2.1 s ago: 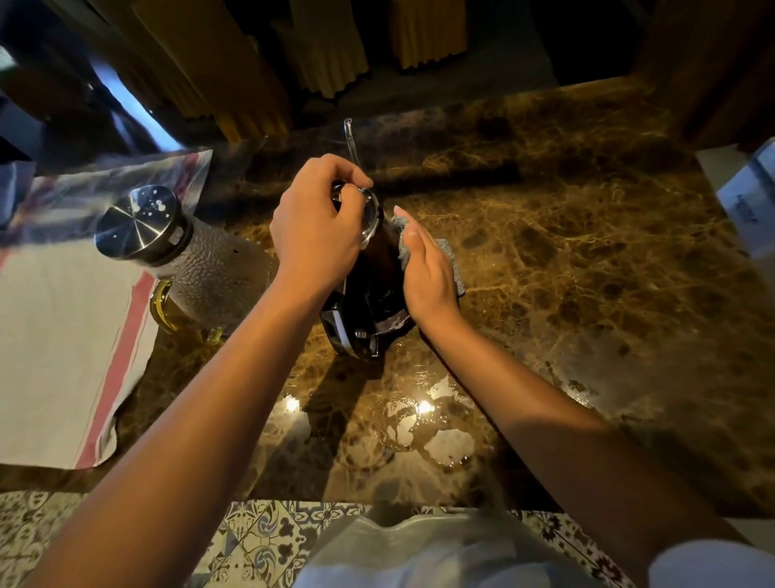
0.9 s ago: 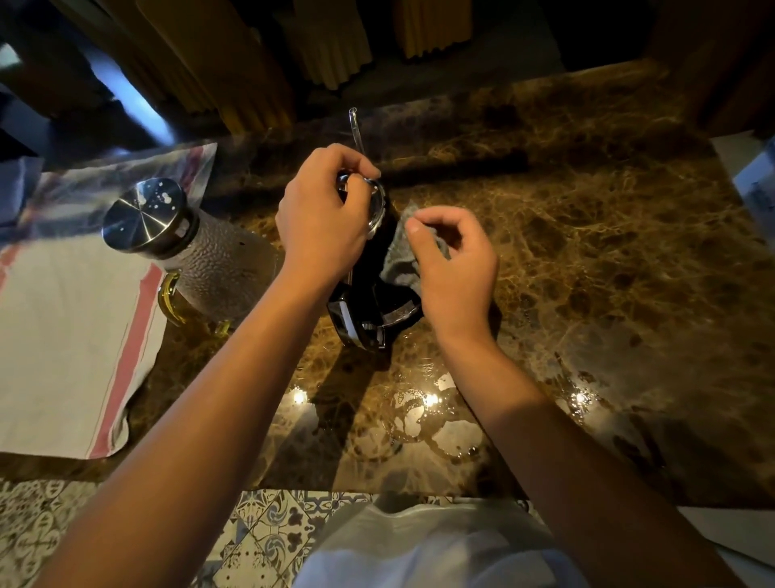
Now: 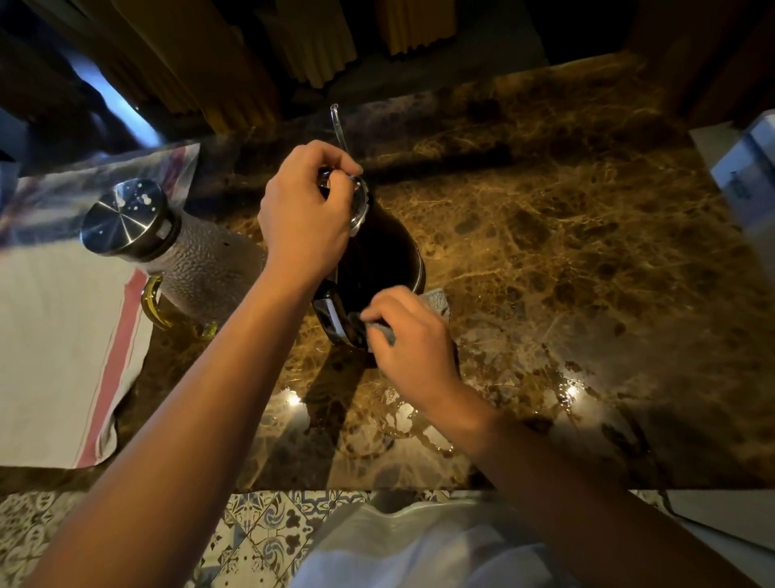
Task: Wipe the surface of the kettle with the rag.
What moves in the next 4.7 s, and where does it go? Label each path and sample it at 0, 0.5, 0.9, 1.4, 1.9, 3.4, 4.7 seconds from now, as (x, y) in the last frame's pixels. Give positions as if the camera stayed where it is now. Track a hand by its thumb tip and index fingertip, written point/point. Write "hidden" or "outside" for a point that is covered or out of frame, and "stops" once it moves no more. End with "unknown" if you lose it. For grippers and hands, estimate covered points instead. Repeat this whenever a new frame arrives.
small grey rag: (426, 308) (426, 269) (395, 301) (422, 278) (389, 227) (408, 339) (420, 272)
left hand: (335, 168)/(352, 163) (335, 168)/(354, 163) (335, 166)/(353, 163) (337, 166)/(353, 164) (336, 167)/(337, 148) (347, 170)/(363, 171) (348, 166)/(363, 160)
right hand: (383, 322)/(372, 318) (423, 240)/(423, 234) (395, 276)/(401, 273) (419, 241)/(412, 231) (392, 202)/(389, 194) (408, 306)/(415, 313) (414, 252)/(414, 244)

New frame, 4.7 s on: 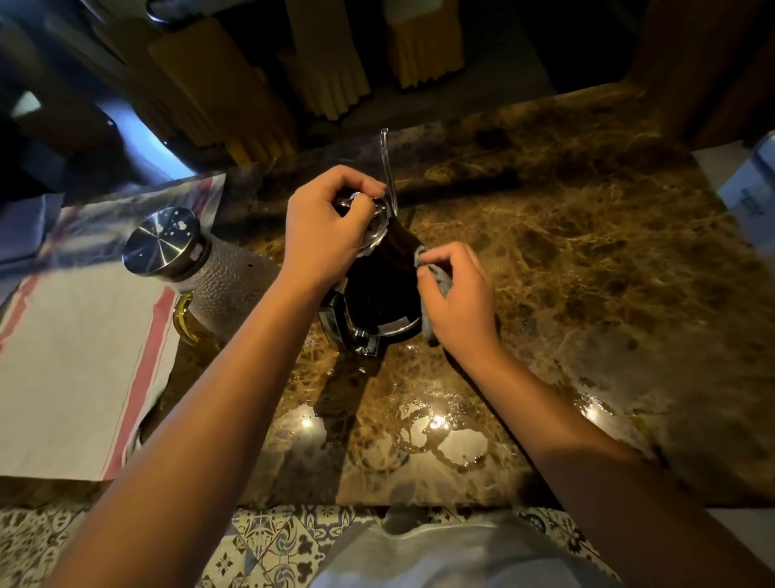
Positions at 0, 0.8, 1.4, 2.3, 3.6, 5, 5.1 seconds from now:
black gooseneck kettle: (380, 269) (383, 270) (383, 269) (390, 274) (387, 289) (408, 296) (411, 301)
small grey rag: (432, 289) (446, 312) (442, 284) (431, 334) (481, 312) (498, 298) (513, 278)
left hand: (364, 191)/(378, 185) (364, 191)/(378, 185) (366, 191)/(380, 185) (375, 199)/(390, 201) (391, 214)/(406, 211) (403, 234)/(398, 211) (404, 240)/(405, 218)
right hand: (426, 269)/(426, 262) (452, 258)/(450, 251) (436, 280)/(442, 271) (434, 327)/(433, 324) (496, 262)/(490, 258) (497, 300)/(486, 279) (511, 280)/(503, 252)

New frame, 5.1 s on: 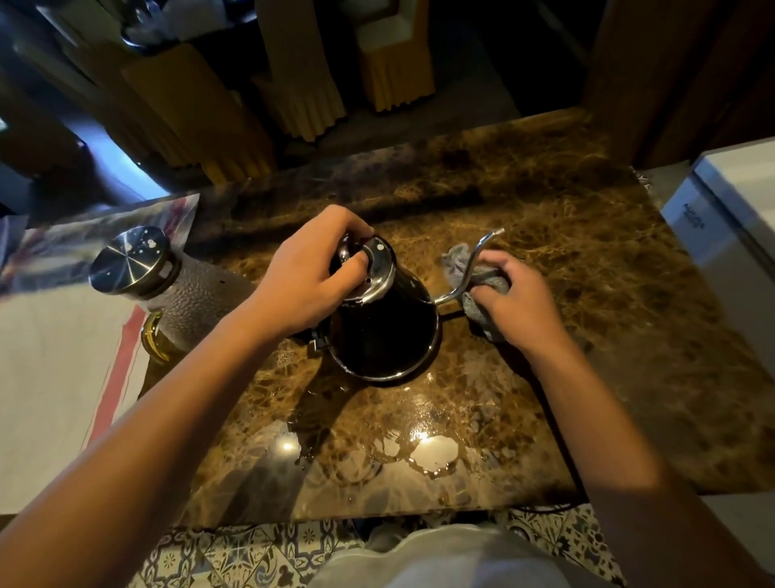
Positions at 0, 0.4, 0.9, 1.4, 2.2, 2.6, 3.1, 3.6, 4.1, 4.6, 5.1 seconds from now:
black gooseneck kettle: (378, 312) (364, 299) (357, 294) (337, 292) (352, 294) stops
small grey rag: (476, 289) (456, 314) (397, 381) (359, 314) (377, 357) (381, 369) (413, 298) (388, 324) (386, 357) (417, 298) (389, 320)
left hand: (369, 254)/(370, 233) (368, 239)/(372, 223) (369, 230)/(372, 225) (351, 219)/(366, 220) (348, 219)/(364, 219) (346, 216)/(363, 217) (344, 218)/(361, 219) (345, 216)/(359, 214) (345, 216)/(357, 208) (345, 220)/(359, 210) (346, 220)/(361, 215)
right hand: (474, 290)/(466, 264) (447, 328)/(437, 319) (388, 390)/(363, 360) (359, 314)/(356, 296) (388, 350)/(384, 338) (392, 352)/(393, 346) (423, 291)/(425, 283) (384, 334)/(388, 328) (380, 359)/(384, 364) (425, 292)/(439, 294) (385, 345)/(392, 332)

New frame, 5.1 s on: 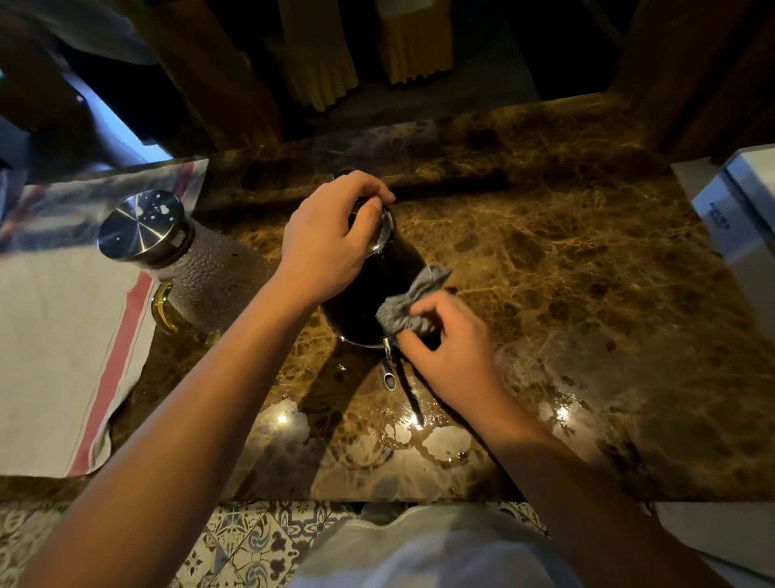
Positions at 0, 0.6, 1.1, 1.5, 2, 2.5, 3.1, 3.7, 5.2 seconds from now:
black gooseneck kettle: (371, 274) (375, 283) (379, 293) (383, 291) (383, 294) (382, 293) (385, 295) (390, 301) (386, 302)
small grey rag: (409, 306) (428, 317) (418, 280) (442, 295) (419, 261) (432, 294) (419, 261) (418, 269) (423, 250)
left hand: (374, 197)/(390, 193) (378, 215)/(401, 213) (383, 222)/(398, 195) (383, 221)/(400, 202) (381, 220)/(392, 191) (382, 219)/(391, 195) (381, 209)/(394, 188) (380, 230)/(399, 198) (379, 229)/(397, 189)
right hand: (403, 331)/(412, 319) (428, 323)/(440, 331) (431, 271)/(421, 261) (443, 303)/(444, 275) (426, 239)/(402, 231) (440, 292)/(429, 269) (431, 245)/(406, 239) (424, 241)/(403, 229) (418, 239)/(441, 237)

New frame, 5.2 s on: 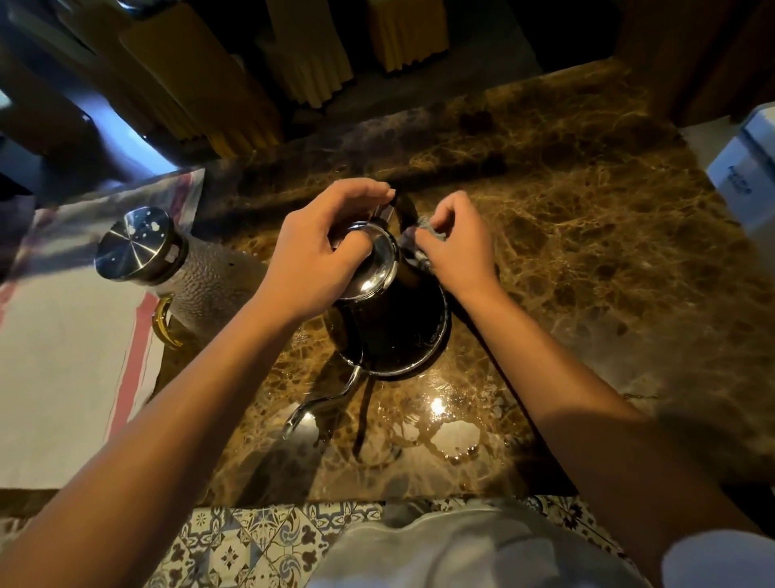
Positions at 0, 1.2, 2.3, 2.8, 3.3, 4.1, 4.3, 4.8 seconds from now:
small grey rag: (419, 244) (432, 362) (447, 358) (431, 387) (417, 402) (425, 390) (417, 396) (471, 372)
left hand: (366, 229)/(382, 186) (361, 224)/(378, 193) (362, 227)/(378, 191) (362, 226)/(378, 192) (360, 226)/(378, 197) (362, 228)/(380, 201) (361, 226)/(383, 200) (367, 244)/(391, 210)
right hand: (413, 232)/(436, 229) (427, 358)/(440, 356) (443, 346)/(448, 334) (433, 371)/(432, 363) (420, 376)/(417, 372) (423, 358)/(424, 357) (413, 366)/(413, 364) (470, 339)/(478, 340)

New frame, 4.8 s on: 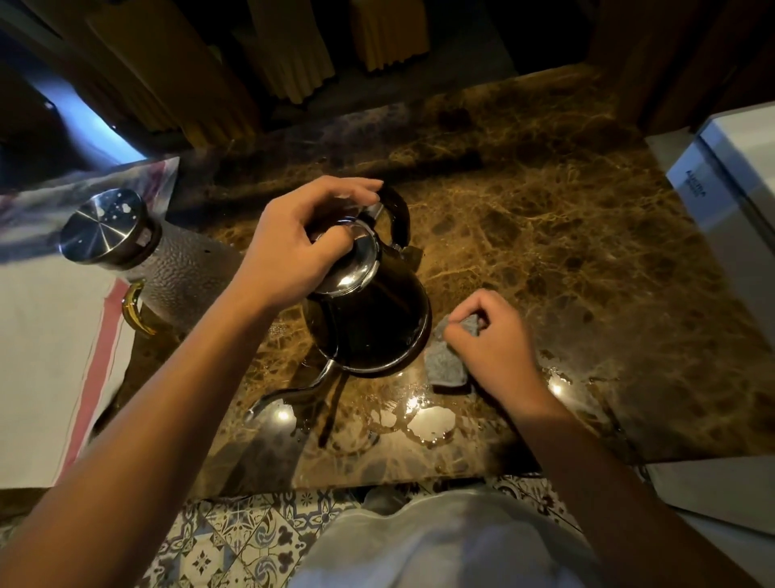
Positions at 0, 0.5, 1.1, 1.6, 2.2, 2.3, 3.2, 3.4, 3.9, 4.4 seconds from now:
black gooseneck kettle: (361, 298) (362, 300) (361, 301) (366, 300) (367, 301) (366, 301) (377, 278) (371, 274) (353, 246) (344, 242)
small grey rag: (447, 358) (417, 360) (438, 331) (434, 291) (451, 267) (441, 273) (505, 365) (464, 378) (398, 377) (437, 344)
left hand: (345, 229)/(370, 196) (347, 230)/(374, 197) (346, 237)/(380, 205) (351, 233)/(381, 208) (372, 238)/(386, 209) (369, 238)/(372, 197) (345, 234)/(337, 192) (328, 231)/(322, 196) (317, 206)/(311, 168) (296, 203)/(282, 176)
right hand: (446, 327)/(454, 327) (416, 345)/(415, 334) (432, 309)/(439, 295) (431, 280)/(421, 268) (424, 212)/(415, 180) (399, 222)/(385, 192) (456, 310)/(448, 289) (408, 342)/(406, 333) (349, 326)/(353, 306) (380, 268)/(382, 275)

